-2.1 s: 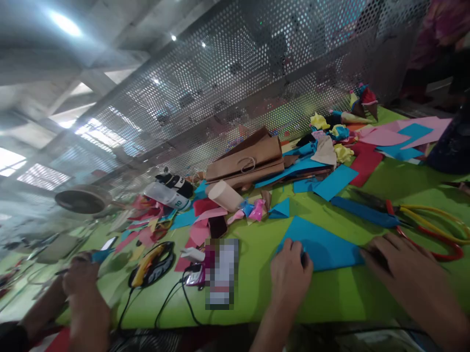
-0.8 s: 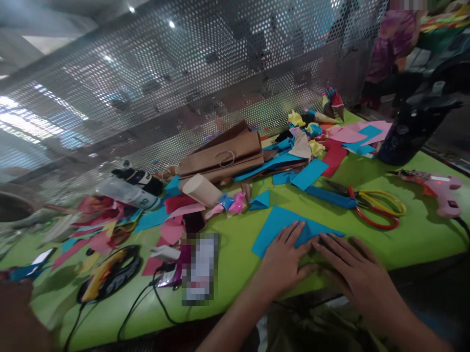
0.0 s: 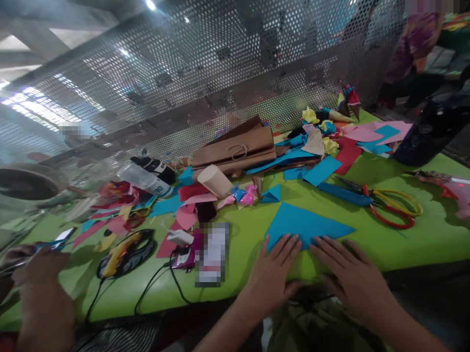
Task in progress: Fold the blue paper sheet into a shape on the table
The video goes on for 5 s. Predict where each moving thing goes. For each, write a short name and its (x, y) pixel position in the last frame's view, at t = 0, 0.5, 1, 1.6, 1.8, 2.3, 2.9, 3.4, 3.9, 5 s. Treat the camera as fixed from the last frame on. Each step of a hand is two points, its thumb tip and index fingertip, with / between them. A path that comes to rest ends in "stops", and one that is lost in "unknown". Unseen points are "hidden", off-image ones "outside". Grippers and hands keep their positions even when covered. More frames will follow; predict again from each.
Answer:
blue folded paper sheet: (303, 227) (290, 234) (288, 237) (322, 241) (318, 247) (315, 262) (313, 254) (309, 237) (302, 243) (300, 245)
left hand: (306, 284)/(304, 243) (278, 287)/(283, 254) (300, 292)/(296, 254) (296, 259)/(297, 244) (321, 287)/(319, 252) (297, 297)/(308, 258) (293, 288)/(300, 264) (288, 249)/(285, 247) (295, 268)/(281, 236) (290, 284)/(290, 273)
right hand: (327, 270)/(312, 247) (348, 265)/(336, 239) (337, 303)/(324, 293) (333, 269)/(322, 245) (331, 285)/(322, 260) (361, 277)/(332, 256) (353, 262)/(337, 253) (336, 240)/(343, 244) (333, 242)/(330, 217) (336, 249)/(330, 246)

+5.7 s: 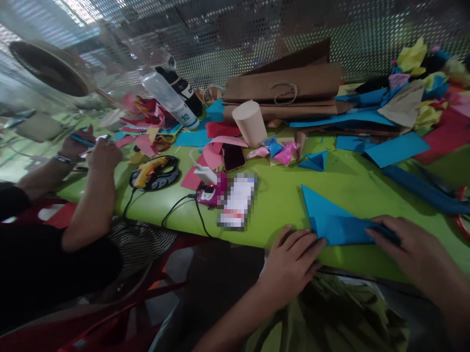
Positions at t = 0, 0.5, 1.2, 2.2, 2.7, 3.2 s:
blue folded paper sheet: (339, 222) (344, 218) stops
left hand: (320, 264)/(326, 241) (357, 280)/(362, 240) (349, 236)/(357, 204) (349, 236)/(352, 232) (346, 225)/(347, 219) (339, 220)/(352, 211)
right hand: (367, 230)/(369, 231) (375, 230)/(373, 215) (403, 261)/(396, 237) (392, 245)/(379, 242) (386, 238)/(382, 239) (384, 236)/(388, 241)

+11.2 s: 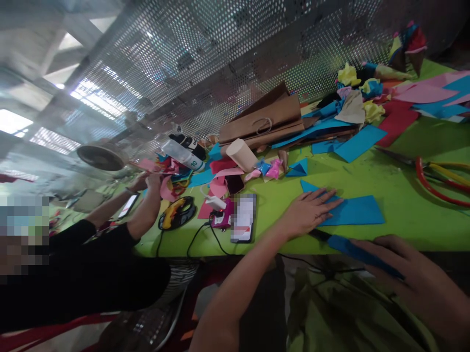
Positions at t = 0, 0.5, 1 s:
blue folded paper sheet: (345, 209) (333, 204) (334, 163)
blue utility knife: (361, 254) (385, 180) hidden
left hand: (334, 217)/(344, 201) (323, 212)/(322, 187) (328, 167)/(323, 169)
right hand: (371, 266)/(354, 242) (395, 189)/(385, 172) (346, 145)/(346, 149)

